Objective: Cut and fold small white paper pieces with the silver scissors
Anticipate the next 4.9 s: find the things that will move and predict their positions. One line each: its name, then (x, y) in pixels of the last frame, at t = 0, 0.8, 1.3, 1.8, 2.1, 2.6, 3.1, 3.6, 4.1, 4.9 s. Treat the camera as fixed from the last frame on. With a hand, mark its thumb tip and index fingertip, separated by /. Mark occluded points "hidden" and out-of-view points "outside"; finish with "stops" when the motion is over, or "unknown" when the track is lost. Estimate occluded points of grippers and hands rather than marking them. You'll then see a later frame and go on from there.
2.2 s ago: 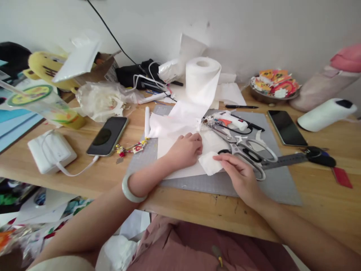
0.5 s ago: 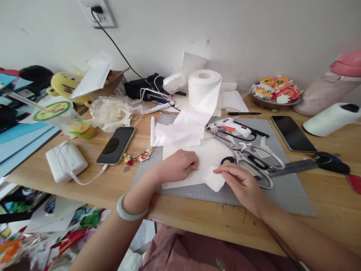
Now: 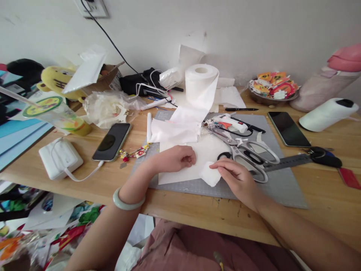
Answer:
white tissue square: (210, 174) (210, 174) (210, 174) (210, 174) (210, 170) (208, 173) (210, 176) (211, 168) (214, 166) (215, 162)
left hand: (188, 164)/(192, 167) (188, 168)/(192, 167) (190, 168)/(191, 165) (186, 161)/(190, 165) (198, 153)/(201, 159) (211, 165)/(207, 168) (212, 171)/(210, 168) (208, 154)/(198, 167) (212, 162)/(198, 170) (198, 144)/(195, 164)
right hand: (219, 166)/(210, 169) (219, 167)/(210, 170) (219, 168)/(210, 170) (219, 168)/(211, 169) (219, 169)/(222, 170) (215, 172)/(214, 164) (216, 171)/(215, 174) (219, 165)/(220, 173) (219, 164)/(223, 174) (221, 163)/(224, 174)

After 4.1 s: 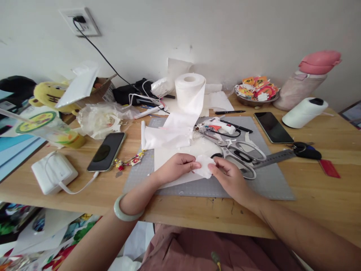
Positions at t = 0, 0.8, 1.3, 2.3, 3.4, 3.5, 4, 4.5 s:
white tissue square: (204, 166) (204, 163) (197, 162) stops
white and orange glue gun: (221, 126) (221, 126) (221, 126) (224, 106) (229, 106) stops
tiny white paper piece: hidden hidden hidden (181, 138) (181, 140) (180, 138) (183, 134) (181, 130)
white paper scrap: hidden hidden hidden hidden (245, 109) (242, 111) (226, 132) (219, 131)
left hand: (202, 163)/(190, 172) (188, 147)/(187, 166) (185, 139)/(187, 137) (181, 138)/(178, 142) (179, 133)/(181, 141) (177, 131)/(181, 140) (184, 134)/(188, 136) (178, 126)/(184, 130)
right hand: (209, 165)/(214, 174) (211, 163)/(215, 174) (205, 161)/(205, 155) (226, 111)/(231, 111) (252, 107)/(248, 112) (248, 110)/(244, 114) (236, 135)/(224, 133) (216, 144)/(215, 145)

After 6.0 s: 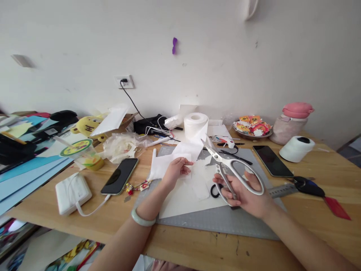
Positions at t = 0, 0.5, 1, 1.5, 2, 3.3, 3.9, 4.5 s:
silver scissors: (225, 166) (215, 177) (213, 181) (214, 180) (216, 181) (215, 183) stops
tiny white paper piece: (187, 163) (183, 156) (181, 156) (184, 158) (183, 157) (185, 162) stops
left hand: (187, 158)/(188, 163) (182, 154)/(184, 154) (182, 155)/(180, 153) (186, 158)/(182, 160) (188, 161)/(186, 155) (189, 165)/(191, 164) (190, 165)/(191, 164) (191, 163)/(192, 163)
right hand: (244, 173)/(220, 178) (230, 189)/(215, 191) (230, 197)/(212, 196) (232, 194)/(217, 194) (235, 195)/(216, 196) (233, 201)/(215, 196) (232, 202)/(214, 196) (230, 203)/(215, 197)

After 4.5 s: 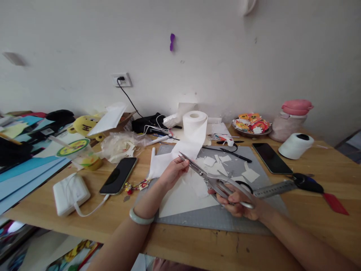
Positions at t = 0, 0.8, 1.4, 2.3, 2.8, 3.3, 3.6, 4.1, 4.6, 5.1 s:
tiny white paper piece: (184, 159) (186, 161) (186, 161) (186, 160) (182, 154) (178, 154) (179, 152) (181, 154) (180, 152) (179, 151)
left hand: (191, 161)/(192, 162) (193, 165)/(193, 165) (193, 165)/(193, 165) (193, 163)/(193, 166) (185, 155)/(182, 157) (177, 150)/(175, 152) (178, 151)/(176, 150) (180, 151)/(178, 154) (179, 151)/(181, 150) (178, 150)/(178, 150)
right hand: (230, 201)/(214, 195) (230, 189)/(209, 202) (219, 207)/(214, 206) (230, 186)/(212, 206) (231, 185)/(211, 206) (232, 183)/(208, 204) (232, 177)/(208, 201) (229, 180)/(208, 204) (230, 183)/(208, 206) (230, 185)/(210, 205)

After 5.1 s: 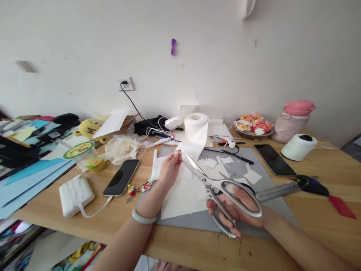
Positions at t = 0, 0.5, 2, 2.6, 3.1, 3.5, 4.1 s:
tiny white paper piece: (180, 153) (182, 157) (182, 154) (186, 158) (188, 161) (187, 161) (184, 160)
left hand: (179, 152)/(180, 152) (180, 153)/(180, 155) (181, 154)/(180, 151) (187, 158)/(186, 158) (193, 164)/(189, 166) (192, 165)/(188, 164) (191, 163)/(184, 161)
right hand: (232, 186)/(211, 207) (231, 188)/(209, 209) (230, 186)/(210, 207) (231, 189)/(210, 207) (231, 191)/(212, 207) (227, 198)/(215, 208) (227, 197)/(214, 198)

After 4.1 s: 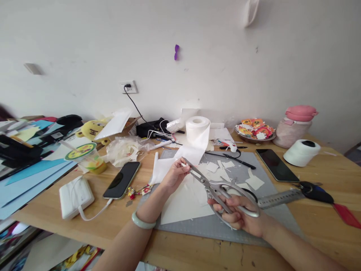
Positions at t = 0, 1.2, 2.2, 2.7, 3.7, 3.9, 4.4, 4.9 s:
silver scissors: (214, 193) (214, 192) (211, 201) (209, 200) (211, 197) stops
tiny white paper piece: (185, 164) (189, 163) (188, 168) (190, 167) (195, 171) stops
left hand: (192, 167)/(186, 165) (193, 167)/(191, 165) (184, 163)/(199, 165) (190, 163)/(200, 162) (196, 169)/(197, 168) (196, 169)/(197, 168) (192, 166)/(197, 167) (194, 168)/(198, 168)
right hand: (229, 203)/(215, 203) (229, 210)/(216, 209) (206, 198)/(209, 219) (205, 197)/(208, 218) (219, 183)/(203, 214) (219, 183)/(206, 215) (214, 188)/(210, 214) (213, 190)/(215, 212)

